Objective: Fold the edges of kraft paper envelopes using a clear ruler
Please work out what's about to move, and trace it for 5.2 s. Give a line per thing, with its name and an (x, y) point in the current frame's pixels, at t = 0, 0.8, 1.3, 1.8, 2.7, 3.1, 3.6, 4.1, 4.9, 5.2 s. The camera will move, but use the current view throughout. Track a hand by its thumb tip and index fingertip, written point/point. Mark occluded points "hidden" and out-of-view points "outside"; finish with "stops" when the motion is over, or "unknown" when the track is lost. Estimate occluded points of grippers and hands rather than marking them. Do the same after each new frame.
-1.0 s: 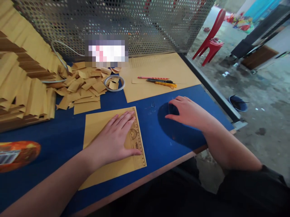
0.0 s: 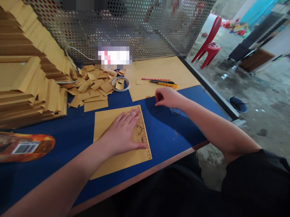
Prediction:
clear ruler: (142, 133) (142, 133) (141, 133) (141, 133) (142, 132) (142, 132) (141, 132) (141, 132) (136, 132) (123, 131)
small clear plastic piece: (157, 102) (143, 110) (140, 104) (141, 105) (145, 125) (147, 132) (150, 146) (154, 163) (156, 106) (156, 105)
left hand: (148, 146)/(140, 115) (147, 146)/(141, 116) (147, 146)/(140, 117) (147, 146)/(140, 117) (147, 145)/(141, 115) (142, 145)/(144, 120) (144, 144)/(144, 119) (146, 145)/(145, 119) (142, 137)/(143, 121) (132, 120)/(134, 115)
right hand: (157, 105)/(157, 101) (145, 113)/(143, 108) (142, 106)/(141, 99) (143, 104)/(142, 104) (148, 125)/(146, 129) (149, 133)/(149, 136) (151, 149)/(153, 150) (156, 172)/(159, 172) (158, 107)/(156, 107) (153, 108)/(149, 108)

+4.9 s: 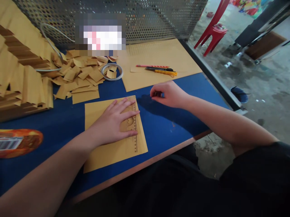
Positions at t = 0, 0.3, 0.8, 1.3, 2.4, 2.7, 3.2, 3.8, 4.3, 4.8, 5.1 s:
clear ruler: (131, 125) (117, 124) (116, 124) (117, 123) (116, 124) (130, 125) (134, 127) stops
left hand: (137, 130)/(139, 113) (126, 113)/(128, 107) (123, 111)/(126, 105) (124, 110)/(126, 105) (124, 111)/(126, 104) (131, 119)/(132, 107) (139, 136)/(136, 108) (136, 141)/(134, 106) stops
right hand: (154, 97)/(152, 98) (149, 98)/(144, 100) (141, 138)/(136, 132) (141, 140)/(138, 133) (144, 136)/(144, 125) (145, 129)/(147, 124) (145, 128)/(136, 126) stops

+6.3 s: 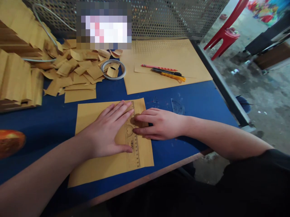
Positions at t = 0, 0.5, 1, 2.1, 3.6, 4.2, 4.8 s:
clear plastic protractor: (178, 107) (178, 107) (178, 107) (178, 107) (141, 103) (131, 99) hidden
right hand: (144, 136)/(134, 132) (144, 136)/(134, 132) (144, 136)/(134, 132) (144, 136)/(134, 132) (140, 98)/(140, 99) (137, 94)/(135, 96) (137, 105)/(136, 108)

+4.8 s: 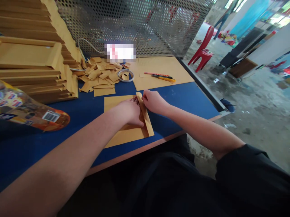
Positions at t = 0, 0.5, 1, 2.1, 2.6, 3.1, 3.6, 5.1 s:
kraft paper sheet: (126, 121) (126, 120) (125, 121) (126, 121) (124, 120) (123, 119) (123, 125) (138, 117)
clear ruler: (141, 119) (142, 122) hidden (140, 119) (139, 121) (137, 123) (135, 125) (144, 119)
clear plastic protractor: hidden hidden hidden hidden hidden hidden (165, 95) (172, 96)
left hand: (142, 126)/(141, 107) (140, 122)/(141, 102) (141, 124)/(141, 101) (143, 127)/(141, 105) (139, 123)/(139, 105) (139, 126)/(139, 103) (135, 135)/(136, 110) (144, 121)/(144, 107)
right hand: (144, 97)/(143, 100) (148, 114)/(147, 117) (148, 118)/(146, 116) (140, 95)/(140, 97) (144, 115)/(143, 117) (155, 135)/(152, 136) (166, 90)/(166, 92) (160, 107)/(153, 101)

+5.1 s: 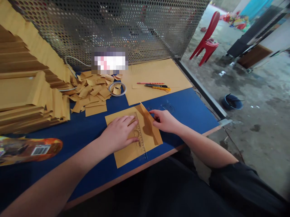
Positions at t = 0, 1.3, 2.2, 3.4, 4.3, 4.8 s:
clear ruler: (138, 135) (133, 147) (145, 127) stops
small clear plastic piece: (150, 109) (150, 109) (150, 109) hidden (143, 108) (140, 102)
left hand: (138, 137)/(138, 122) (128, 117)/(134, 109) (138, 121)/(145, 118) (143, 128)/(143, 118) (150, 136)/(142, 114) (151, 136)/(144, 114)
right hand: (154, 122)/(147, 115) (155, 176)/(146, 172) (152, 143)/(142, 140) (152, 116)/(148, 113) (145, 112)/(143, 110) (142, 103)/(139, 100)

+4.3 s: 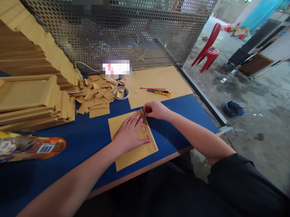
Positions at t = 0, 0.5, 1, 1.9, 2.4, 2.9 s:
clear ruler: (147, 131) (147, 131) (147, 131) (145, 130) (145, 131) (134, 133)
small clear plastic piece: (145, 112) (142, 106) (146, 115) (155, 141) (164, 152) (158, 113)
left hand: (150, 140)/(143, 118) (151, 140)/(145, 118) (150, 139)/(144, 119) (149, 139)/(142, 118) (149, 140)/(142, 117) (135, 124)/(133, 120)
right hand: (147, 116)/(145, 113) (144, 107)/(141, 104) (147, 114)/(145, 116) (157, 139)/(155, 145) (166, 153)/(164, 158) (159, 116)/(154, 116)

